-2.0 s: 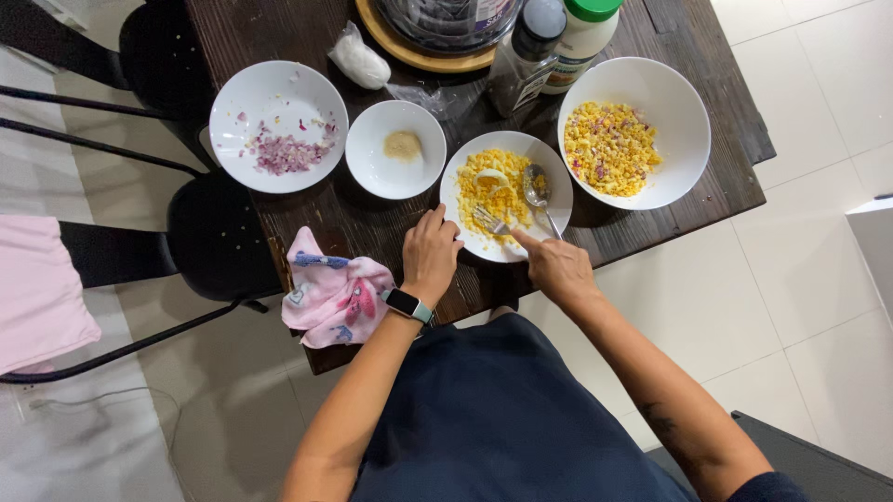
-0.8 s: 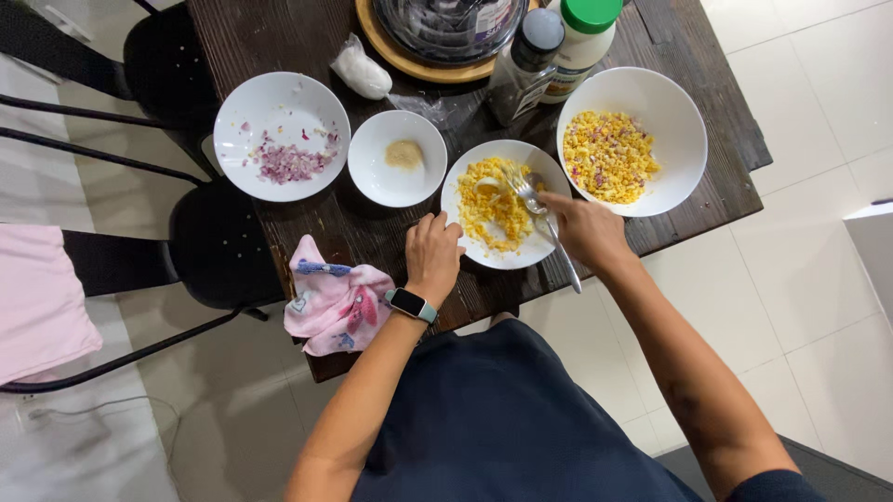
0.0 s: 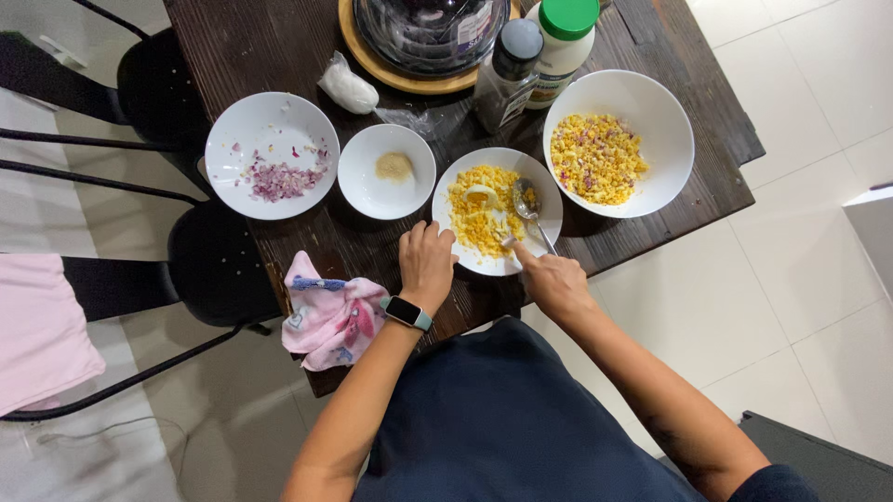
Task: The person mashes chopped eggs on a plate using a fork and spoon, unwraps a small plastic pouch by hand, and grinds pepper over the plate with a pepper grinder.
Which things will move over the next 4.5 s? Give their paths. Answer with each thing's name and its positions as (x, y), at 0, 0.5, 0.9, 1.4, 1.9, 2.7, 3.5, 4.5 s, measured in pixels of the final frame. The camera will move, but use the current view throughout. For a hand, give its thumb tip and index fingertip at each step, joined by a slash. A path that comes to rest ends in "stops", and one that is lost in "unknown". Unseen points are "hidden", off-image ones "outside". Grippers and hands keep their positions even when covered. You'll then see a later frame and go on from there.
metal fork: (507, 241) (498, 236) (495, 237) (507, 237) (506, 223) (506, 218) (515, 230) (492, 255)
left hand: (455, 256)/(449, 240) (455, 254)/(448, 240) (455, 257)/(449, 241) (460, 255)/(452, 245) (464, 257)/(459, 237) (458, 253)/(453, 233) (458, 253)/(455, 233) (491, 251)/(493, 266)
right hand: (531, 271)/(516, 240) (530, 252)/(501, 235) (525, 267)/(502, 237) (537, 260)/(519, 242) (537, 237)/(505, 220) (548, 228)/(515, 217) (537, 226)/(519, 225) (507, 257)/(498, 215)

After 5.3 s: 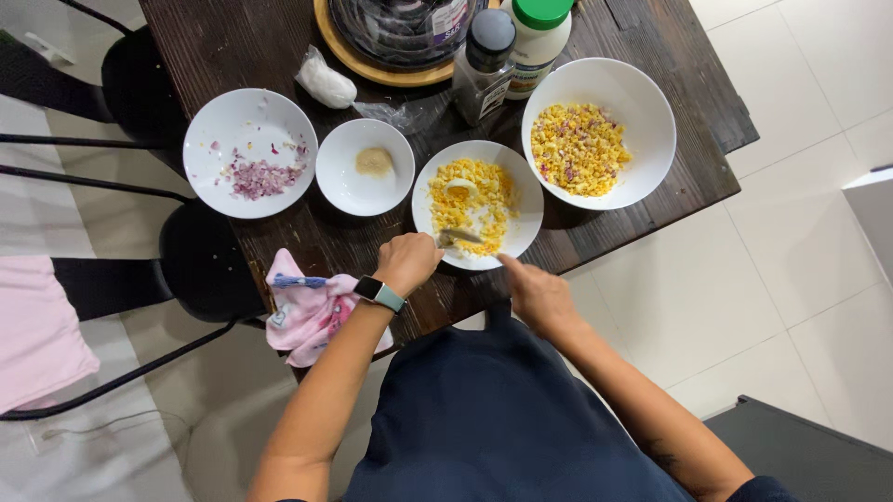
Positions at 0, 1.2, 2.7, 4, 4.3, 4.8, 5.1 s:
metal fork: (444, 243) (419, 215) (449, 231) (446, 226) (447, 227) (445, 236) (451, 244)
metal spoon: (477, 243) (521, 244) (507, 212) (493, 206) (491, 212) (493, 208) (499, 200)
left hand: (441, 253)/(426, 256) (405, 235)/(405, 228) (437, 252)/(437, 240) (432, 254)/(434, 230) (430, 256)/(432, 230) (430, 258)/(429, 239) (442, 262)/(439, 250)
right hand: (515, 280)/(502, 256) (563, 260)/(549, 247) (558, 228)/(527, 208) (540, 238)/(511, 209) (538, 248)/(507, 217) (539, 242)/(510, 212) (535, 227)/(520, 205)

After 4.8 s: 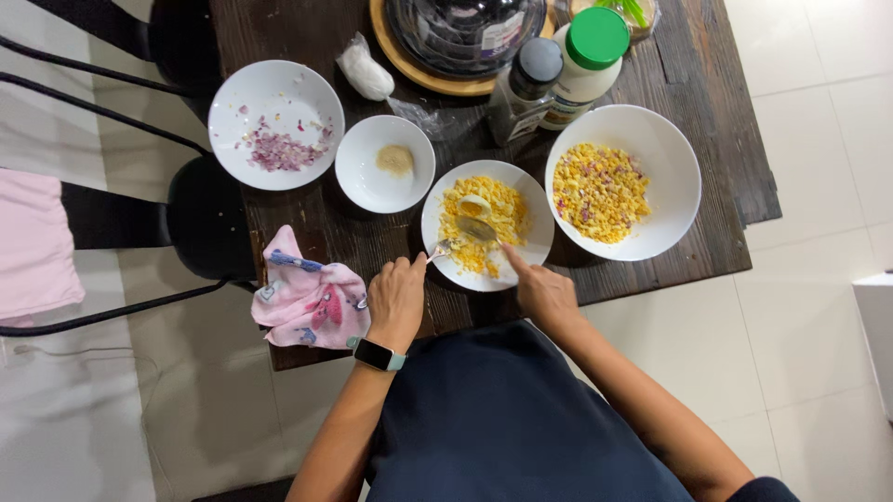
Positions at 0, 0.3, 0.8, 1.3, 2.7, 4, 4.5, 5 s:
metal fork: (435, 254) (439, 264) (442, 264) (443, 219) (476, 217) (466, 215) (465, 225) (469, 234)
metal spoon: (490, 236) (497, 229) (510, 252) (516, 246) (530, 217) (502, 228) stops
left hand: (414, 273)/(418, 253) (426, 280)/(426, 267) (425, 284)/(428, 269) (419, 247)/(428, 220) (469, 251)/(475, 237) (420, 253)/(415, 214) stops
right hand: (528, 279)/(506, 243) (527, 264)/(516, 239) (551, 288)/(532, 264) (552, 295)/(537, 264) (545, 269)/(538, 234) (486, 253)/(477, 227) (484, 260)/(476, 238) (489, 266)/(478, 243)

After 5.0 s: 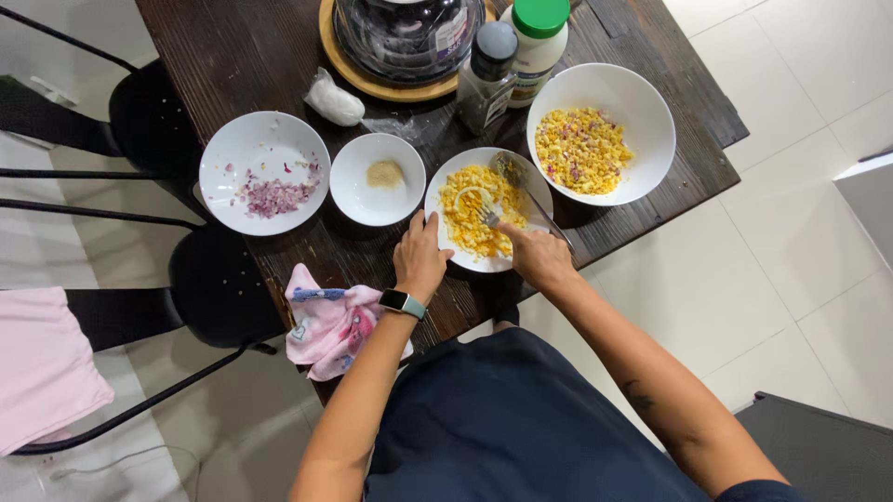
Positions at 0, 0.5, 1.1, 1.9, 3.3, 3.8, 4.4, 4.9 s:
metal fork: (490, 219) (484, 217) (477, 225) (479, 203) (470, 223) (483, 234) (482, 223) (483, 206)
right hand: (518, 243)/(500, 226) (519, 235)/(498, 223) (497, 247)/(481, 229) (505, 230)/(484, 207) (496, 248)/(473, 226) (517, 251)/(491, 237) (503, 244)/(483, 226) (505, 229)/(486, 209)

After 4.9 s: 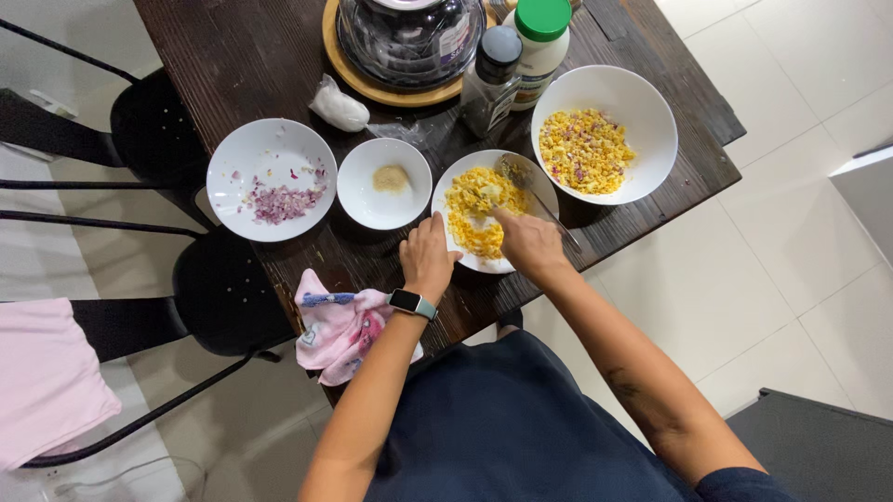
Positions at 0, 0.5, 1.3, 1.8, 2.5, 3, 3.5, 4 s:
metal fork: (491, 208) (492, 217) (500, 226) (499, 231) (488, 219) (494, 224) (481, 225) (486, 215)
right hand: (514, 230)/(494, 211) (513, 240)/(495, 222) (530, 252)/(507, 230) (519, 257)/(504, 231) (515, 247)/(493, 224) (539, 246)/(505, 232) (506, 246)/(485, 226) (523, 228)/(494, 214)

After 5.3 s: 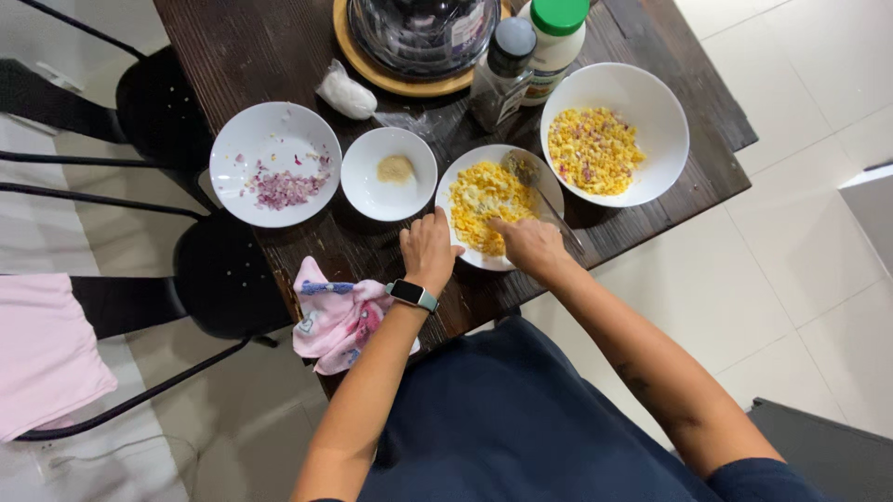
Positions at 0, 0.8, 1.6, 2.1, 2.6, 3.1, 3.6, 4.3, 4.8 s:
metal fork: (491, 220) (488, 218) (496, 218) (487, 219) (526, 234) (516, 220) (486, 256) (469, 227) (466, 234)
metal spoon: (540, 197) (540, 197) (540, 197) (540, 197) (540, 197) (540, 197) (540, 197) (541, 194) (519, 199)
left hand: (462, 250)/(437, 209) (460, 250)/(437, 211) (460, 249)/(438, 211) (460, 247)/(438, 210) (461, 248)/(437, 210) (464, 240)/(450, 210) (489, 242)/(496, 256) (464, 235)/(460, 242) (458, 249)/(451, 246)
right hand: (516, 238)/(492, 224) (515, 234)/(488, 219) (525, 232)/(499, 218) (519, 231)/(490, 222) (547, 242)/(541, 237) (531, 234)/(528, 232) (496, 250)/(502, 227) (561, 236)/(557, 215) (548, 240)/(536, 212)

